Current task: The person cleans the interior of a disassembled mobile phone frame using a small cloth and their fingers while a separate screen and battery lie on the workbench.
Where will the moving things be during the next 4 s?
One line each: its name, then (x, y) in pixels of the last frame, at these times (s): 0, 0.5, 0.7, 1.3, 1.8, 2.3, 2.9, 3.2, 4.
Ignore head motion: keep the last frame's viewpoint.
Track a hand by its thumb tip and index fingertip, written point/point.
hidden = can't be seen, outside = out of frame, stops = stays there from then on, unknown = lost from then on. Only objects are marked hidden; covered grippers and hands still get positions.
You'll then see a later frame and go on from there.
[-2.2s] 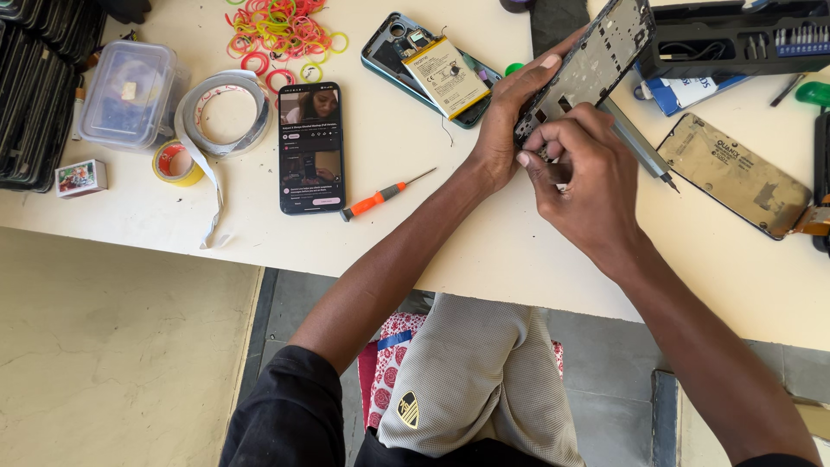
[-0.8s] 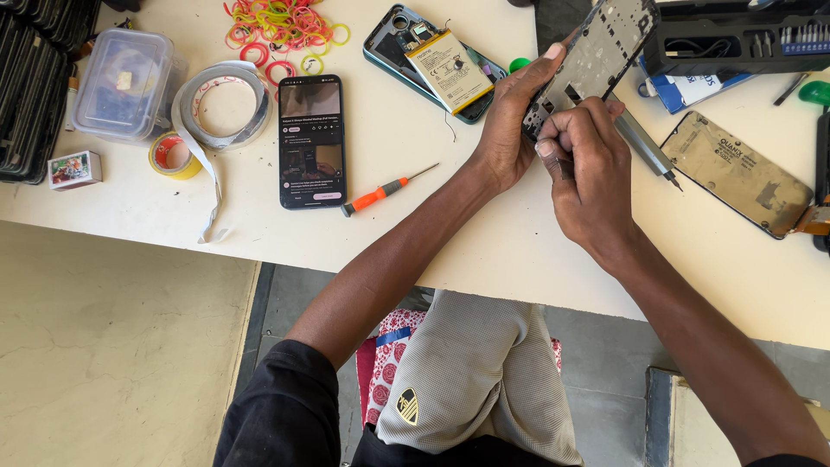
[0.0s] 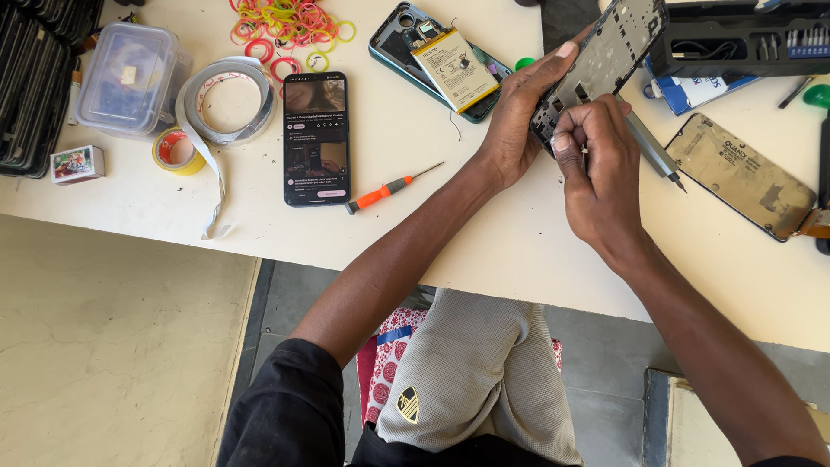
disassembled phone frame: (599, 71) (603, 85) (596, 132) (606, 147) (608, 154) (608, 159) (603, 162) stops
small dark gray cleaning tool: (584, 152) (634, 147) (636, 150) (596, 148) (587, 152) (589, 157) (592, 162) stops
left hand: (562, 53)/(592, 58) (574, 52)/(614, 58) (585, 72)/(639, 75) (571, 89)/(597, 121) (578, 83)/(606, 129) (581, 78)/(605, 124) (587, 82)/(599, 153) (584, 76)/(591, 152) (583, 78)/(589, 146)
right hand: (554, 133)/(564, 138) (606, 110)/(604, 120) (604, 107)/(611, 133) (561, 124)/(564, 104) (559, 127)/(562, 116) (557, 130)/(562, 124) (555, 141)/(558, 132) (552, 152)/(552, 137) (547, 154)/(543, 142)

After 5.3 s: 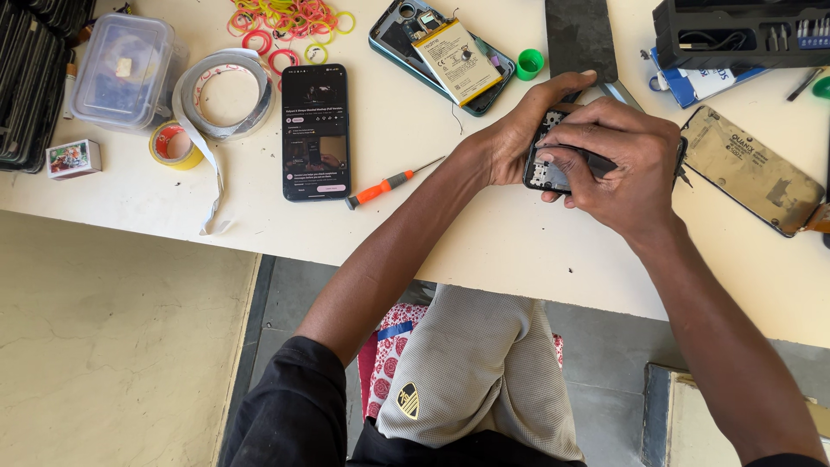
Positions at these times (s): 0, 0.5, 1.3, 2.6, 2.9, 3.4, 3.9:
small dark gray cleaning tool: (591, 160) (594, 156) (600, 152) (596, 162) (598, 157) (595, 160) (614, 152)
right hand: (551, 147)/(548, 135) (549, 141)/(552, 129) (558, 139)/(557, 131) (555, 146)/(551, 133) (561, 142)/(552, 132) (554, 148)/(548, 135) (568, 135)/(570, 128)

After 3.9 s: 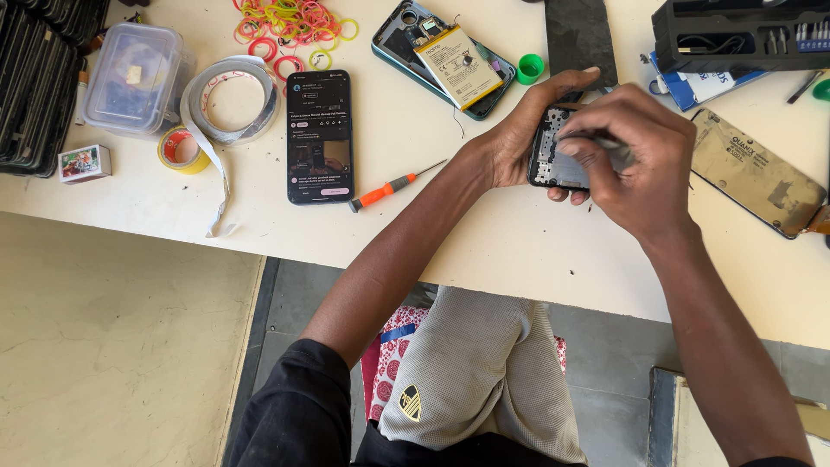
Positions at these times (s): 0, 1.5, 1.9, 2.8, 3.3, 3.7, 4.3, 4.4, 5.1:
disassembled phone frame: (608, 152) (592, 58) (591, 57) (606, 72) (621, 118) (608, 128) (603, 129) stops
small dark gray cleaning tool: (613, 154) (579, 145) (578, 144) (621, 154) (612, 136) (605, 122) (583, 136) stops
left hand: (586, 65)/(597, 145) (550, 61)/(582, 14) (549, 62)/(583, 12) (565, 50)/(612, 13) (562, 66)/(608, 75) (571, 64)/(601, 93) (555, 65)/(610, 91) (552, 56)/(593, 91) (552, 74)/(584, 104)
right hand: (568, 138)/(570, 131) (547, 147)/(553, 139) (547, 144)/(553, 139) (585, 120)/(590, 152) (618, 117)/(603, 44) (576, 109)/(581, 95) (549, 116)/(553, 100) (548, 119)/(549, 102) (544, 118)/(545, 103)

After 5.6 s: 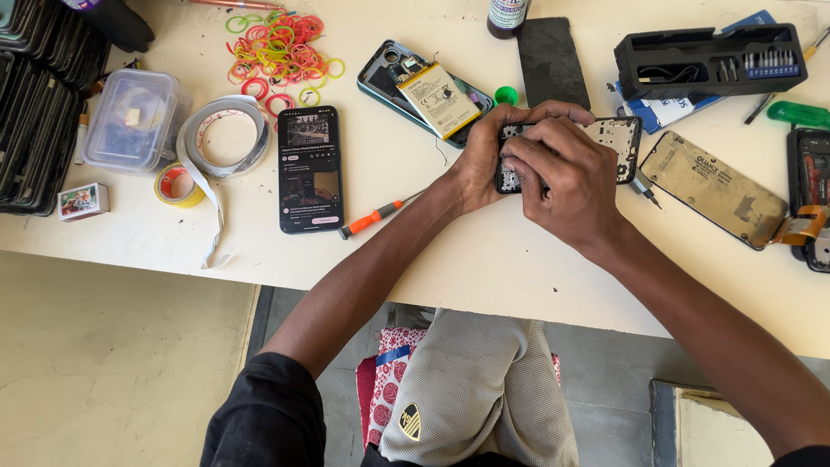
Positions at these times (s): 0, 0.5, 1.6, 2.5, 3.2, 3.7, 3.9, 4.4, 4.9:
left hand: (520, 110)/(549, 129) (516, 112)/(569, 121) (517, 109)/(569, 114) (526, 115)/(578, 117) stops
right hand: (511, 157)/(507, 147) (511, 159)/(510, 147) (508, 159)/(507, 143) (511, 176)/(508, 164) (510, 167)/(509, 149) (510, 173)/(505, 160) (513, 173)/(504, 160) (515, 172)/(508, 160) (510, 167)/(510, 152)

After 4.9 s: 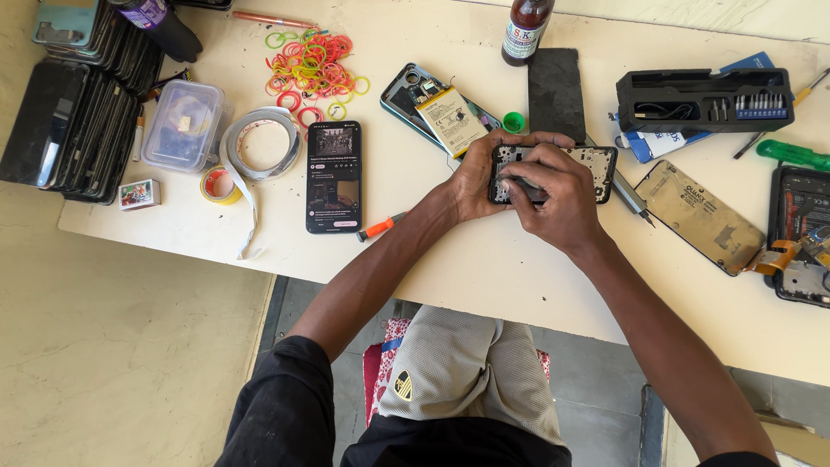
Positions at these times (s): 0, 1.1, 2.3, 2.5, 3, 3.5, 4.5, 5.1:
disassembled phone frame: (552, 174) (553, 174) (551, 176) (551, 174) (555, 164) (553, 154) stops
small dark gray cleaning tool: (530, 189) (526, 190) (522, 195) (525, 196) (522, 198) (518, 199) (516, 201) (507, 200)
left hand: (520, 135)/(567, 143) (519, 137)/(566, 147) (520, 134)/(567, 144) (520, 131)/(566, 144) (515, 131)/(562, 131) (517, 130)/(561, 123) stops
right hand: (506, 185)/(506, 172) (503, 186)/(503, 170) (504, 192)/(499, 179) (507, 193)/(500, 184) (495, 199)/(506, 174) (493, 194)/(502, 187) (495, 199)/(502, 188) (495, 204)/(503, 189)

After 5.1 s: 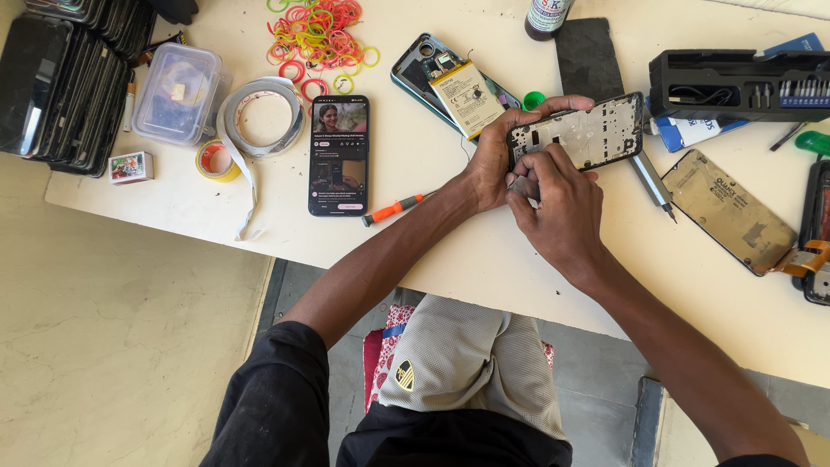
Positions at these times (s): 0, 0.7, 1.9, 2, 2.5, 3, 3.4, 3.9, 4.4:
disassembled phone frame: (576, 136) (577, 137) (581, 151) (585, 158) (584, 165) stops
small dark gray cleaning tool: (527, 188) (526, 187) (578, 175) (583, 173) (582, 167) (571, 178) (552, 184) (549, 184) (545, 186)
left hand: (538, 113)/(586, 104) (540, 111)/(589, 103) (539, 91)/(598, 114) (544, 85)/(611, 122) (541, 111)/(571, 138) (541, 114)/(581, 133) (547, 118)/(589, 134) stops
right hand: (512, 192)/(523, 176) (512, 191)/(527, 172) (562, 152)/(566, 172) (555, 154)/(573, 172) (565, 153)/(552, 148) (531, 166)/(535, 148) (526, 175)/(528, 159) (522, 177)/(525, 162) (522, 179)/(522, 164)

